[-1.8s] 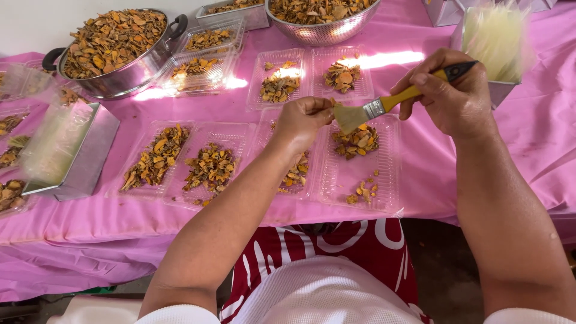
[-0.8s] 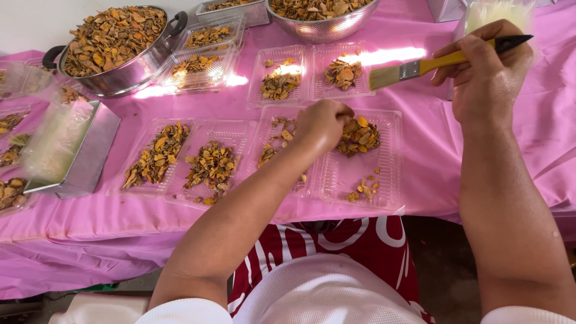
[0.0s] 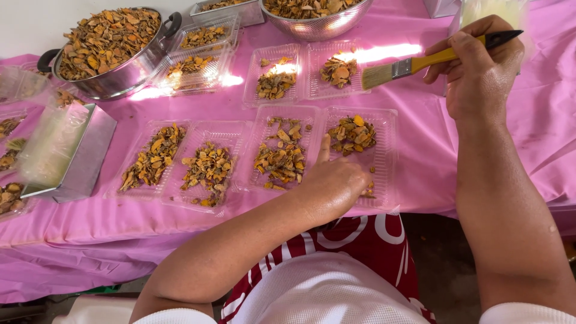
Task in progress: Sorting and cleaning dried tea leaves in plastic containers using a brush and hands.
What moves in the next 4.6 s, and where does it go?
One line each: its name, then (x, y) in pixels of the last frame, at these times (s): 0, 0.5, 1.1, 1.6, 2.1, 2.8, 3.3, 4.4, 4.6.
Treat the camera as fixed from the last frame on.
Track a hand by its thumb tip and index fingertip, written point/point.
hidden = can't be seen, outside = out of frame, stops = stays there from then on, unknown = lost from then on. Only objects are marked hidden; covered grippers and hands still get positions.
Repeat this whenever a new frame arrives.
yellow-handled paintbrush: (439, 58) (437, 58) (400, 89) (420, 61) (423, 63) (425, 62) (423, 63) (428, 59) (416, 66)
long dried brown piece: hidden hidden (334, 100) (346, 112) hidden hidden hidden hidden hidden
left hand: (345, 190)/(349, 201) (336, 190)/(347, 202) (332, 117)/(335, 112) (341, 126)/(343, 126) (357, 162)/(342, 183) (330, 192)/(340, 193) (361, 185)/(358, 197) (349, 152)/(353, 150) (335, 112)/(335, 107)
right hand: (455, 37)/(460, 44) (452, 39)/(458, 44) (410, 72)/(410, 76) (430, 42)/(436, 48) (432, 44)/(438, 52) (433, 45)/(439, 51) (432, 45)/(436, 51) (441, 40)/(447, 48) (434, 50)/(437, 53)

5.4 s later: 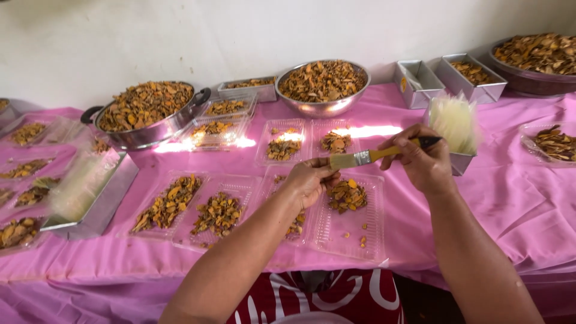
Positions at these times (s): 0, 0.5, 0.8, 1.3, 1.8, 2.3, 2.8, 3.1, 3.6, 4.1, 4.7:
yellow-handled paintbrush: (385, 153) (403, 139) (398, 143) (398, 142) (401, 141) (426, 153) (447, 215) (475, 220) (485, 226) (483, 230) (480, 230)
left hand: (335, 167)/(332, 162) (339, 165)/(334, 161) (336, 179)/(344, 178) (351, 235)/(367, 239) (339, 246)/(346, 252) (346, 251)/(355, 254) (343, 259)/(355, 259) (342, 254)/(353, 260) (338, 257)/(347, 261) (330, 257)/(343, 255) (335, 262)/(348, 262)
right hand: (397, 139)/(396, 142) (418, 125)/(419, 129) (408, 130)/(411, 137) (407, 127)/(411, 142) (406, 125)/(405, 137) (439, 139)/(448, 144) (486, 216)/(468, 220) (525, 244)/(488, 216) (548, 269)/(508, 227) (546, 273)/(504, 226) (549, 281)/(501, 230)

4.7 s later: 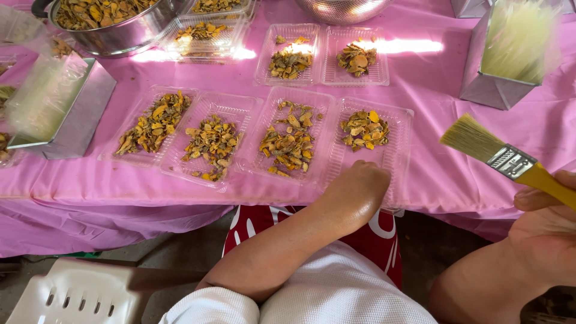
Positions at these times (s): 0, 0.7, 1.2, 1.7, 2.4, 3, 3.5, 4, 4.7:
yellow-handled paintbrush: (535, 176) (479, 178) (497, 153) (445, 134) (442, 141) stops
small clear plastic bag: hidden hidden hidden hidden hidden hidden hidden (529, 42) (507, 85)
left hand: (351, 200)/(368, 202) (382, 161)/(384, 146) (358, 121)/(371, 105) (327, 175)/(367, 148) (286, 198)/(300, 181) (295, 203)/(304, 183) (298, 202)/(299, 181) (299, 201)/(303, 185) (304, 200)/(304, 186)
right hand: outside/(559, 178) (515, 178)/(514, 170) (513, 146)/(516, 149) (442, 160)/(425, 139) (375, 214)/(364, 183) (395, 190)/(370, 182) (546, 63)/(554, 42) (553, 61)/(552, 51) (547, 104)/outside

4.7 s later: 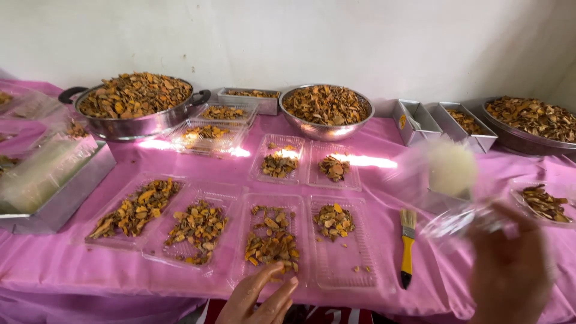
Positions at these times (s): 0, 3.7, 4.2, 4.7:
small clear plastic bag: (443, 205) (324, 317) (315, 316) (303, 315)
left hand: (288, 293)/(292, 278) (316, 303)/(321, 302) (311, 314)/(301, 321) (293, 318)/(311, 272)

